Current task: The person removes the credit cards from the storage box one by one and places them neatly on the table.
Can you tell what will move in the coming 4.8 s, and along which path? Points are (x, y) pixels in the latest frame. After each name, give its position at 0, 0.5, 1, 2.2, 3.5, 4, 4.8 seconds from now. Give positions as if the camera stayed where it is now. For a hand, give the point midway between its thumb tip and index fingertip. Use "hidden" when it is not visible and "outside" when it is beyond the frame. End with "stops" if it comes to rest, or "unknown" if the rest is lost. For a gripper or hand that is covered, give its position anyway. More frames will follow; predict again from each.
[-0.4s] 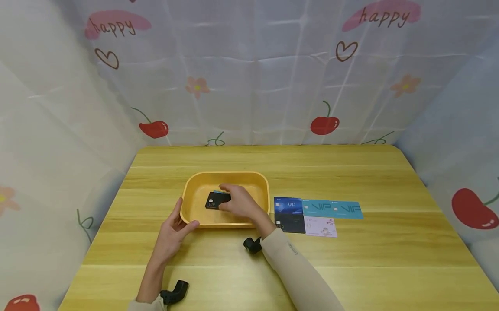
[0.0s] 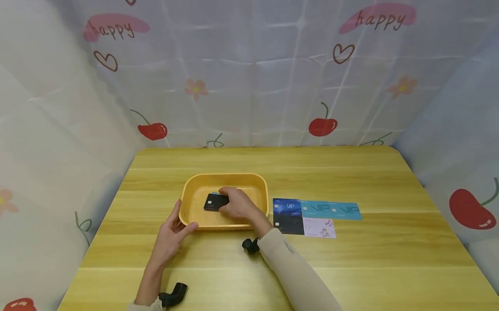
black VIP card: (218, 203) (216, 205) (216, 204) (217, 206) (214, 206) (216, 204) (230, 204)
right hand: (221, 200) (217, 205) (223, 202) (221, 202) (216, 203) (218, 202) (231, 203)

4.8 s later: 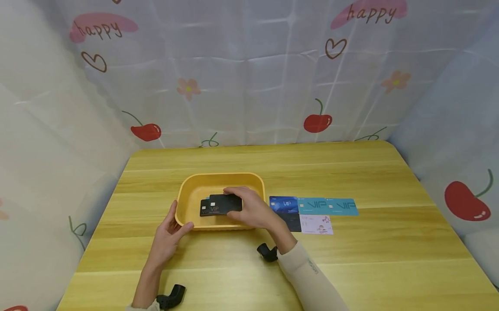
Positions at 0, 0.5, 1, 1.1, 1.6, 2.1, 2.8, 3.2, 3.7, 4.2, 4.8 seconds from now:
black VIP card: (225, 204) (236, 204) (247, 205) (250, 207) (266, 207) (278, 210) (302, 218) (322, 218) (340, 226) (347, 225) (349, 225)
right hand: (227, 203) (238, 203) (248, 205) (251, 206) (267, 206) (279, 209) (303, 217) (323, 219) (340, 226) (347, 225) (350, 225)

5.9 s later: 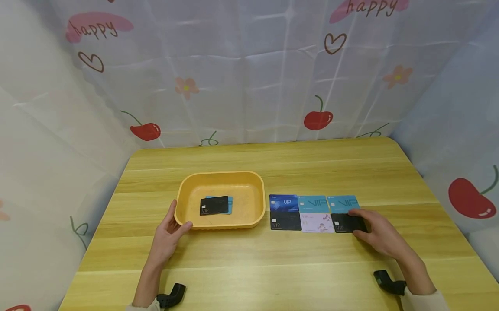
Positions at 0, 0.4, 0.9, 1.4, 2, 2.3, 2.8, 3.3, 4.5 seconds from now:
right hand: (352, 222) (353, 221) (351, 216) (338, 210) (302, 207) (286, 209) (266, 210) (250, 209) (227, 200)

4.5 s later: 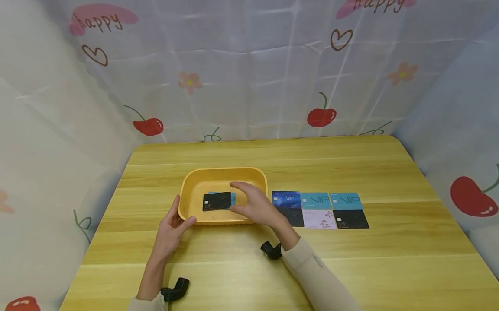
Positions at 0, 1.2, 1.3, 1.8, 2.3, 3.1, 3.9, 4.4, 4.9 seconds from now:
black VIP card: (217, 201) (216, 201) (216, 201) (215, 200) (210, 200) (211, 197) (226, 197) (243, 205) (263, 213)
right hand: (231, 196) (217, 198) (216, 199) (218, 198) (213, 196) (213, 195) (228, 196) (244, 205) (262, 212)

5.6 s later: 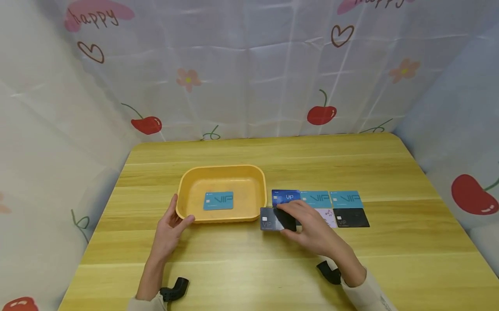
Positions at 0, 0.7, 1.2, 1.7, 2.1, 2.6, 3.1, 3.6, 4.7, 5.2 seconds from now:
black VIP card: (279, 219) (289, 228) (289, 234) stops
right hand: (280, 219) (291, 228) (290, 232) (289, 235) (290, 235) (291, 233) (291, 234) (287, 230) (252, 219) (235, 210)

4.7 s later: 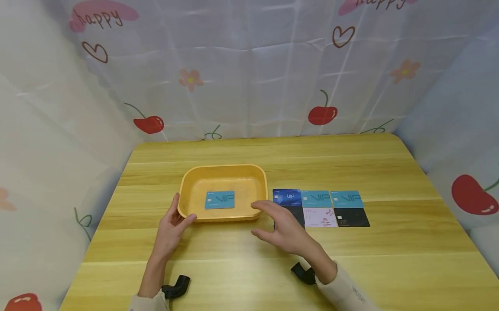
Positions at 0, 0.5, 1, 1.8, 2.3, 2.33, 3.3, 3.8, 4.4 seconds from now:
right hand: (253, 218) (237, 209) (221, 201) (216, 198) (217, 199) (217, 199) (215, 198) (216, 199) (213, 192)

